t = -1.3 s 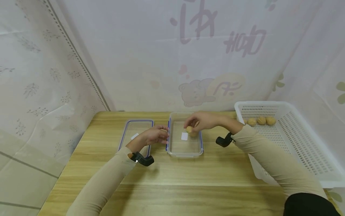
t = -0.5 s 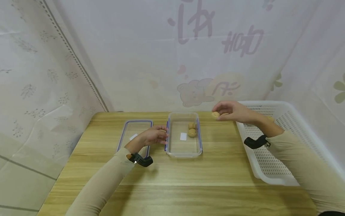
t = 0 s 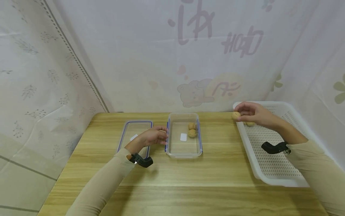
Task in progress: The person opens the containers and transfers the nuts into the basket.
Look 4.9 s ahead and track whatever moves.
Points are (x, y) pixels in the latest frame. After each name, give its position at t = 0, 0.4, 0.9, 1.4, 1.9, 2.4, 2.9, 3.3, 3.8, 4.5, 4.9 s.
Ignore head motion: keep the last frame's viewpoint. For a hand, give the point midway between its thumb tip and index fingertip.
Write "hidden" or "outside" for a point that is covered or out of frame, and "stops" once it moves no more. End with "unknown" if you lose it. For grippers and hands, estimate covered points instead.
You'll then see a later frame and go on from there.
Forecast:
light brown walnut: (236, 116) (249, 117) (250, 123) (246, 128) hidden hidden hidden hidden hidden hidden hidden
right hand: (233, 116) (246, 118) (246, 123) (241, 128) (239, 130) (239, 129) (243, 126) (246, 116) (242, 107) (219, 112) (204, 114)

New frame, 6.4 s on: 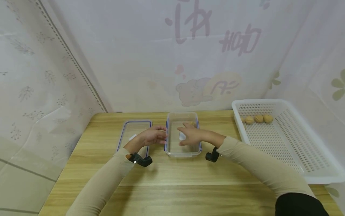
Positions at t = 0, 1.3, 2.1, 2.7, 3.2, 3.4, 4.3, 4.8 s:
light brown walnut: hidden (187, 132) (181, 133) (177, 131) (174, 127) (178, 123) (209, 107) (232, 106)
right hand: (174, 136) (185, 132) (176, 134) (171, 132) (168, 126) (172, 123) (205, 105) (228, 103)

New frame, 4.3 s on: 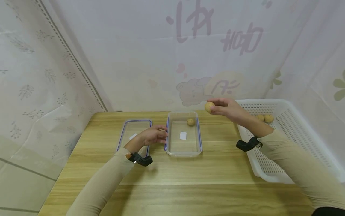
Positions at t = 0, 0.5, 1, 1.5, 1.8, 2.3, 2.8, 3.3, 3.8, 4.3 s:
light brown walnut: (210, 107) (233, 106) (250, 109) (252, 120) (251, 125) stops
right hand: (206, 105) (228, 103) (247, 108) (249, 118) (247, 123) (247, 126) (247, 126) (248, 124) (253, 117) (247, 114)

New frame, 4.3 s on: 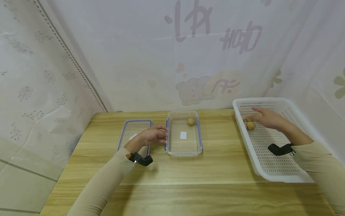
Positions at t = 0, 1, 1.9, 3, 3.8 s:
light brown walnut: (191, 121) (191, 121) (191, 121) hidden (183, 123)
right hand: (247, 112) (220, 109) (186, 118) (173, 123) (180, 122)

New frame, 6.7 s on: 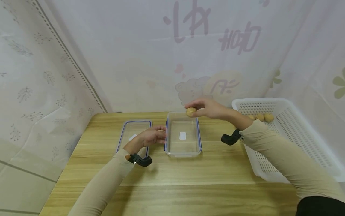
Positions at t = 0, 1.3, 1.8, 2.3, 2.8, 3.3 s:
light brown walnut: (191, 112) (248, 107) (260, 114) (264, 121) (261, 127) (259, 126)
right hand: (184, 112) (243, 106) (255, 112) (258, 121) (256, 127) (253, 125)

